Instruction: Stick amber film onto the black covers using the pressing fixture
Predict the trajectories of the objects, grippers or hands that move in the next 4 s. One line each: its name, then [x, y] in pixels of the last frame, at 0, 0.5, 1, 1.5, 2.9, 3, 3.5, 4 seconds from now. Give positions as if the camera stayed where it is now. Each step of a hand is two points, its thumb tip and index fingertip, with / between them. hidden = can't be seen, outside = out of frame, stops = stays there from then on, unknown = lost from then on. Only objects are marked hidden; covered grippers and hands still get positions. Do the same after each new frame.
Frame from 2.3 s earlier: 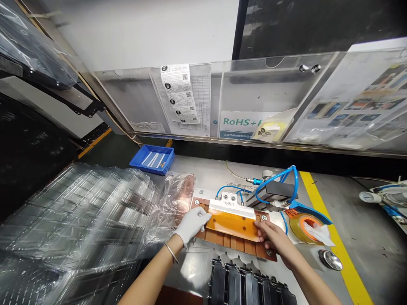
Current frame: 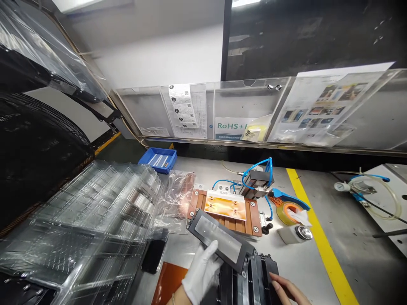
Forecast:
black plastic cover: [220, 240] [225, 217] [226, 206] [227, 207] [224, 263] [226, 262] [229, 267] [224, 269]
left hand: [215, 242]/[215, 230] [222, 227]/[221, 225] [224, 225]/[225, 217] [238, 224]/[231, 203] [186, 234]/[188, 226] [189, 237]/[188, 224] [200, 261]/[207, 258] [210, 274]/[219, 272]

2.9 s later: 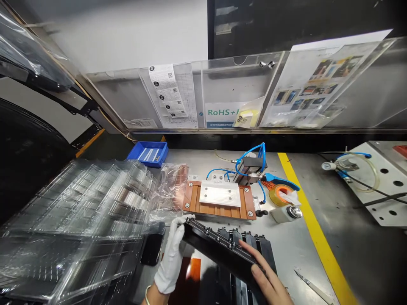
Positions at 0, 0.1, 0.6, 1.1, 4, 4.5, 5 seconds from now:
black plastic cover: [221, 251] [223, 250] [226, 253] [221, 255] [40, 263] stops
amber film sheet: [189, 278] [189, 278] [189, 278] [189, 278] hidden hidden [180, 283]
left hand: [181, 228]/[183, 219] [184, 230]/[183, 218] [198, 252]/[205, 248] [208, 263]/[216, 259] unknown
right hand: [253, 262]/[241, 243] [254, 264]/[243, 244] [252, 269]/[243, 251] [245, 268]/[237, 253] unknown

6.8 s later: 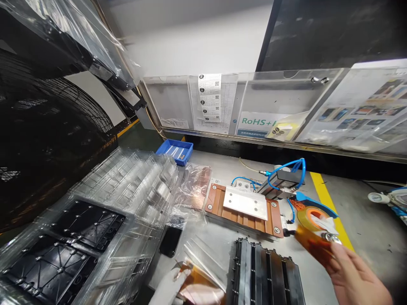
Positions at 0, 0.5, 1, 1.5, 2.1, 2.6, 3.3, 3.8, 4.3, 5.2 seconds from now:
amber film sheet: [315, 240] [243, 279] [250, 234] [247, 206] [246, 206] [246, 204] [245, 204] [245, 204] [245, 204] hidden
black plastic cover: [241, 269] [241, 269] [241, 269] [241, 269] [241, 269] [241, 269] [241, 269] [244, 259] [249, 235] [256, 198]
right hand: [333, 244]/[326, 242] [238, 253]/[245, 263] [281, 239]/[276, 249] [267, 208]/[271, 218] [263, 204]/[268, 210] [289, 229]/[288, 228] [307, 261]/[301, 256] [296, 254]/[289, 248] [288, 251]/[281, 244] [290, 239]/[285, 230]

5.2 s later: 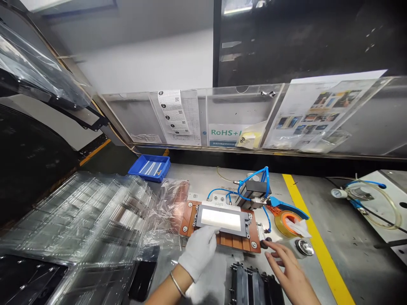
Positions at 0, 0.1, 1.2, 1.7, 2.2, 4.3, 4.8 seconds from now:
black plastic cover: [222, 220] [222, 220] [222, 263] [216, 303] [226, 303] [230, 292] [123, 302]
left hand: [218, 238]/[224, 230] [226, 241]/[228, 221] [194, 255]/[189, 248] [176, 277]/[178, 259] [182, 287]/[197, 276] outside outside/[103, 261]
right hand: [267, 255]/[263, 244] [266, 247]/[263, 236] [258, 286]/[250, 274] outside/[232, 304] outside/[244, 298] outside/[245, 304] unknown

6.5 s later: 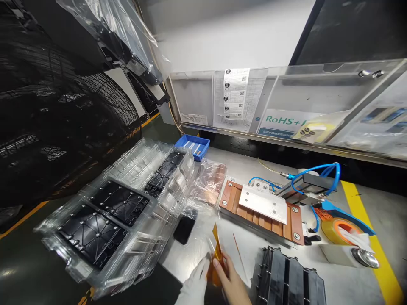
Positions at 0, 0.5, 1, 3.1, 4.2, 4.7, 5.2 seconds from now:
amber film sheet: [217, 252] [233, 245] [221, 255] hidden [275, 223] [264, 203] [263, 202]
clear backing liner: hidden hidden hidden [217, 256] [231, 235] hidden hidden
right hand: [216, 262]/[215, 250] [230, 272]/[223, 252] [231, 269]/[223, 259] unknown

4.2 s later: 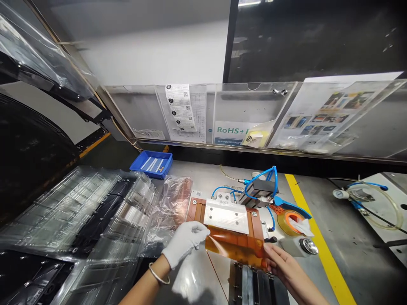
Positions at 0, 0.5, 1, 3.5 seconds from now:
amber film sheet: [235, 247] [227, 219] [227, 218] [223, 212]
black plastic cover: [238, 285] [238, 285] [238, 285] [224, 226]
left hand: [209, 231]/[207, 237] [209, 210]/[204, 217] [209, 209]/[204, 214] [225, 249]/[216, 240]

